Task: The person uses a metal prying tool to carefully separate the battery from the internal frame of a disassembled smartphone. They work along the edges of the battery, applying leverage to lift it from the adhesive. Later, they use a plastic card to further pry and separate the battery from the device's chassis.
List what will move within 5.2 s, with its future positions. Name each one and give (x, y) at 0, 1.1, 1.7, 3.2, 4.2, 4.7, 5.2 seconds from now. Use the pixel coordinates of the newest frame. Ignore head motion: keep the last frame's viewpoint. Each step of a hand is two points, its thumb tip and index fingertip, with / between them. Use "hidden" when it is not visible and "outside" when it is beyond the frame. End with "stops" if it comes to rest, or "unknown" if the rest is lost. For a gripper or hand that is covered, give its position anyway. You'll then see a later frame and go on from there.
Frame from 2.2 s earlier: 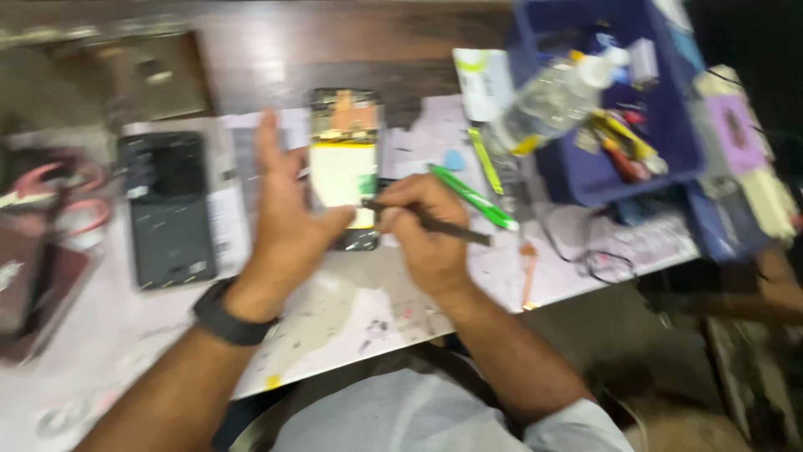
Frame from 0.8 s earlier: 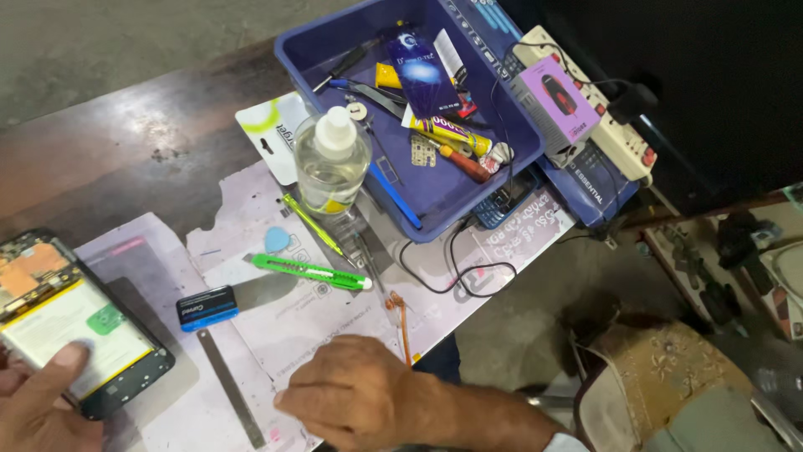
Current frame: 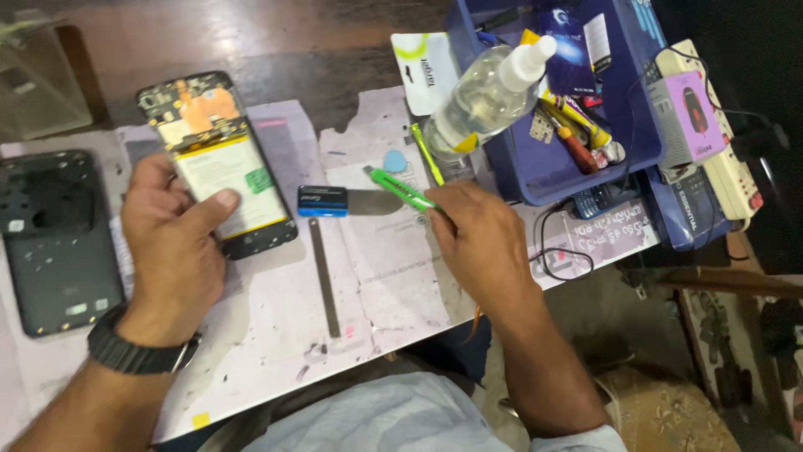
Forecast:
opened smartphone with exposed battery: (216, 166) (203, 169) (214, 164) (229, 175) (215, 161) (204, 156) (218, 166)
flat metal prying tool: (324, 277) (335, 239) (333, 241) (362, 253) (339, 234) (335, 244) (357, 232)
purple-blue plastic card: (567, 40) (567, 40) (567, 40) (568, 20) (351, 182) (344, 171) (344, 171)
left hand: (232, 194)/(197, 158) (221, 182)/(184, 149) (226, 177)/(197, 142) (238, 190)/(216, 152) (228, 174)/(204, 143) (214, 171)/(191, 129) (225, 174)/(201, 134)
right hand: (431, 213)/(430, 194) (334, 271)/(336, 253) (341, 267)/(336, 242) (569, 70)/(621, 35) (342, 265)/(347, 227) (344, 260)/(337, 243) (354, 254)/(339, 202)

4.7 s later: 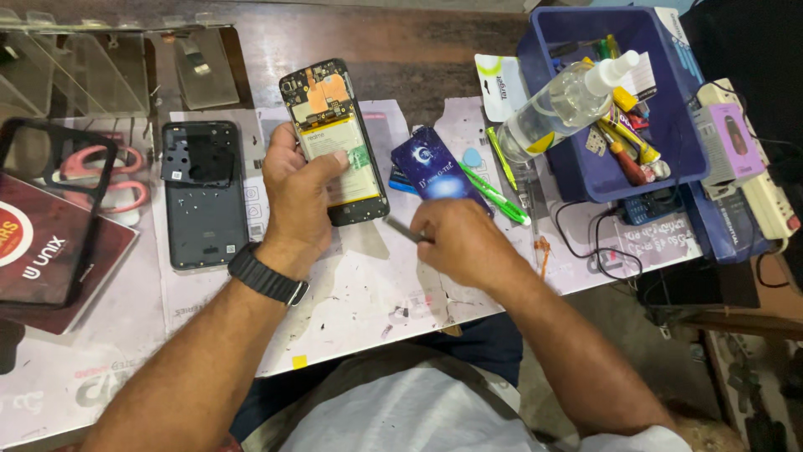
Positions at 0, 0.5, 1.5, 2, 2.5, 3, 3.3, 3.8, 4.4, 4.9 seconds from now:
opened smartphone with exposed battery: (334, 142) (341, 152) (342, 144) (341, 144) (341, 144) (344, 145) (343, 147) (342, 146) (340, 146) (370, 139)
flat metal prying tool: (409, 232) (443, 217) (459, 219) (458, 220) (454, 222) (452, 223) (452, 224) (454, 230) (463, 207) (458, 195)
left hand: (341, 155)/(325, 120) (349, 158)/(329, 126) (370, 170)/(338, 129) (369, 171)/(336, 131) (370, 170)/(337, 133) (373, 171)/(338, 140) (372, 173)/(337, 141) (369, 175)/(338, 135) (370, 174)/(337, 134) (374, 178)/(331, 105)
right hand: (424, 243)/(419, 228) (453, 228)/(442, 186) (417, 202)/(414, 187) (417, 202)/(413, 186) (415, 201)/(411, 184) (416, 195)/(412, 179) (415, 192)/(415, 177) (413, 199)/(420, 187) (416, 195)/(415, 186) (423, 195)/(423, 189)

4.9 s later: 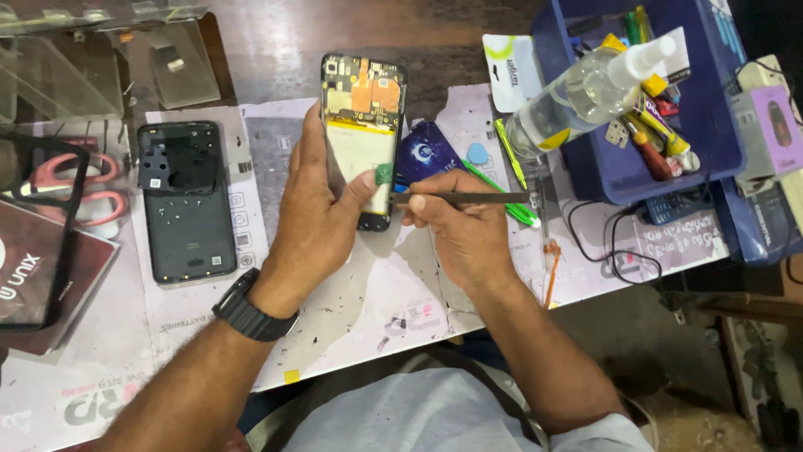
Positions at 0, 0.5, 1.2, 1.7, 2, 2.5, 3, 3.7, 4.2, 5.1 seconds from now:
opened smartphone with exposed battery: (361, 141) (345, 140) (352, 138) (345, 137) (345, 137) (336, 137) (351, 140) (334, 136) (344, 143) (344, 146)
flat metal prying tool: (460, 197) (450, 200) (453, 202) (443, 202) (448, 200) (446, 208) (453, 216) (449, 218) (455, 214) (459, 194)
left hand: (367, 182)/(317, 104) (380, 208)/(295, 122) (373, 213)/(308, 119) (374, 212)/(301, 112) (376, 214)/(302, 107) (376, 207)/(297, 101) (394, 198)/(330, 112) (382, 190)/(317, 115) (362, 179)/(334, 144) (351, 184)/(331, 130)
right hand: (420, 201)/(420, 193) (403, 199)/(407, 192) (406, 207)/(411, 195) (398, 208)/(400, 195) (403, 206)/(405, 192) (399, 205)/(403, 195) (413, 189)/(419, 180) (406, 194)/(413, 184) (411, 192)/(418, 182) (422, 199)/(427, 191)

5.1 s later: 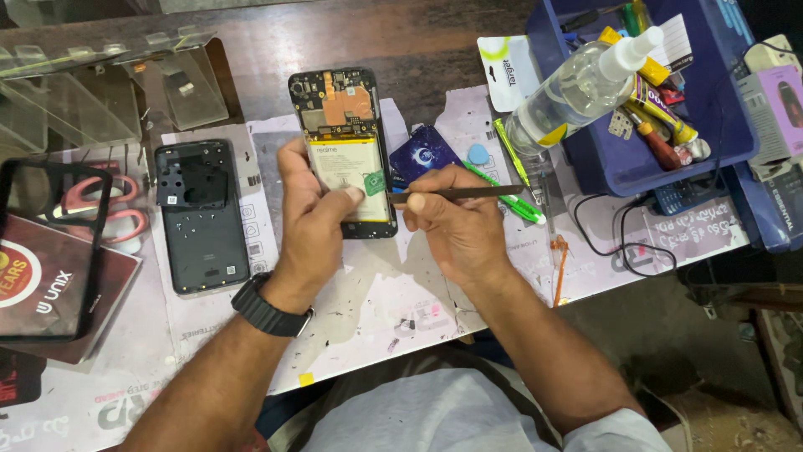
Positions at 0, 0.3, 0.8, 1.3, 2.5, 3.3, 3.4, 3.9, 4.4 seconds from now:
opened smartphone with exposed battery: (343, 153) (359, 145) (360, 144) (362, 144) (353, 145) stops
flat metal prying tool: (457, 193) (458, 198) (458, 193) (453, 198) (437, 205) (457, 215) (492, 193) (486, 93) (450, 122)
purple-blue plastic card: (433, 163) (433, 163) (433, 163) (433, 163) (433, 163) (433, 163) (433, 163) (433, 163) (434, 189)
left hand: (351, 189)/(329, 138) (359, 179)/(314, 121) (383, 215)/(319, 125) (376, 216)/(320, 128) (374, 213)/(306, 115) (371, 208)/(299, 115) (367, 213)/(300, 117) (364, 213)/(295, 116) (365, 208)/(290, 111)
right hand: (420, 200)/(425, 193) (412, 200)/(417, 193) (409, 201)/(416, 192) (407, 206)/(412, 195) (392, 214)/(395, 201) (408, 208)/(412, 201) (441, 180)/(442, 175) (471, 138)/(518, 57) (423, 185)/(447, 152)

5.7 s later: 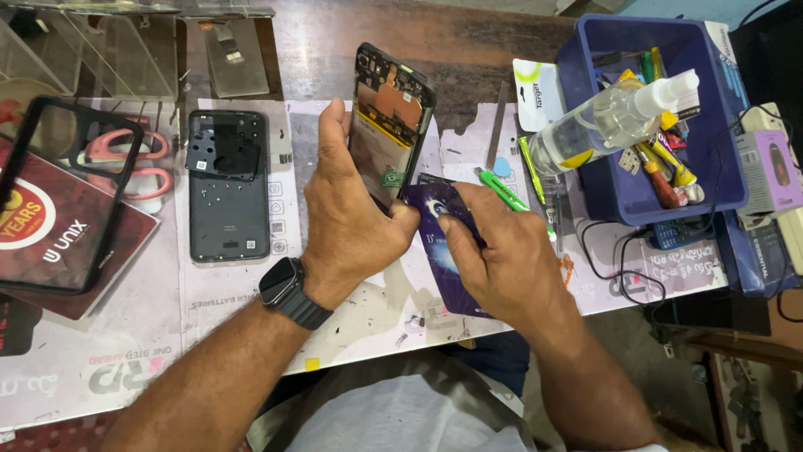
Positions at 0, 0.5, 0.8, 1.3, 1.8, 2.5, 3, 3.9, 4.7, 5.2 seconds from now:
opened smartphone with exposed battery: (389, 126) (387, 127) (385, 124) (385, 125) (390, 123) (381, 131) (402, 137) (417, 160) (378, 185) (367, 180)
purple-blue plastic card: (449, 249) (446, 249) (439, 252) (439, 246) (450, 242) (449, 255) (449, 271) (477, 276) (468, 276) (456, 273)
left hand: (401, 198)/(329, 100) (400, 193)/(328, 101) (400, 191)/(329, 100) (396, 190)/(327, 92) (391, 198)/(341, 88) (397, 200)/(338, 89) (397, 203)/(353, 97) (411, 187)/(403, 119) (368, 151)/(405, 155) (339, 126)/(406, 145)
right hand: (446, 221)/(452, 188) (435, 216)/(434, 187) (430, 214)/(435, 195) (434, 203)/(439, 199) (434, 200)/(436, 196) (431, 207)/(437, 203) (411, 203)/(422, 176) (422, 218)/(425, 167) (420, 237)/(423, 238) (417, 226)/(431, 229)

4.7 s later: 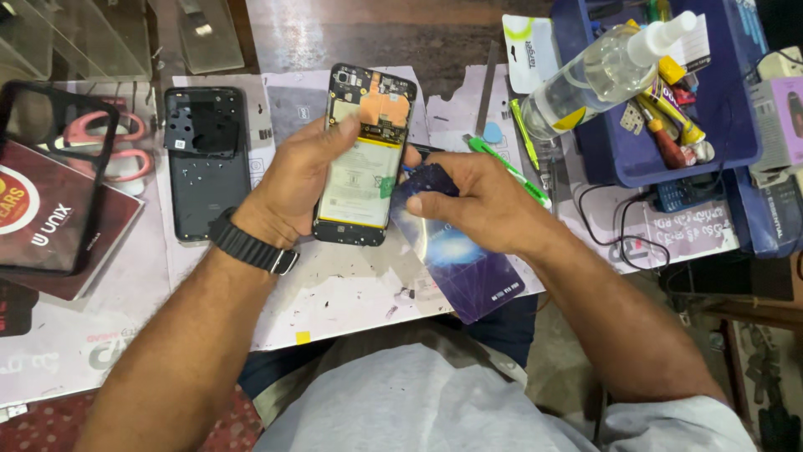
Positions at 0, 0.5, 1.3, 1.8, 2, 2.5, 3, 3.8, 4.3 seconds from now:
opened smartphone with exposed battery: (364, 154) (352, 149) (355, 146) (359, 153) (367, 150) (393, 138) (394, 125) (364, 138) (366, 143)
left hand: (351, 117)/(392, 121) (317, 91)/(393, 110) (292, 81)/(398, 105) (300, 87)/(389, 106) (319, 85)/(403, 109) (422, 171)/(394, 152) (409, 159)/(402, 158) (397, 164)/(389, 116) (395, 171)/(393, 131)
right hand: (411, 208)/(415, 209) (408, 196)/(423, 199) (420, 197)/(419, 198) (420, 201)/(415, 195) (428, 205)/(423, 206) (447, 189)/(446, 182) (442, 182)/(449, 183) (430, 188)/(429, 182) (429, 188)/(422, 188)

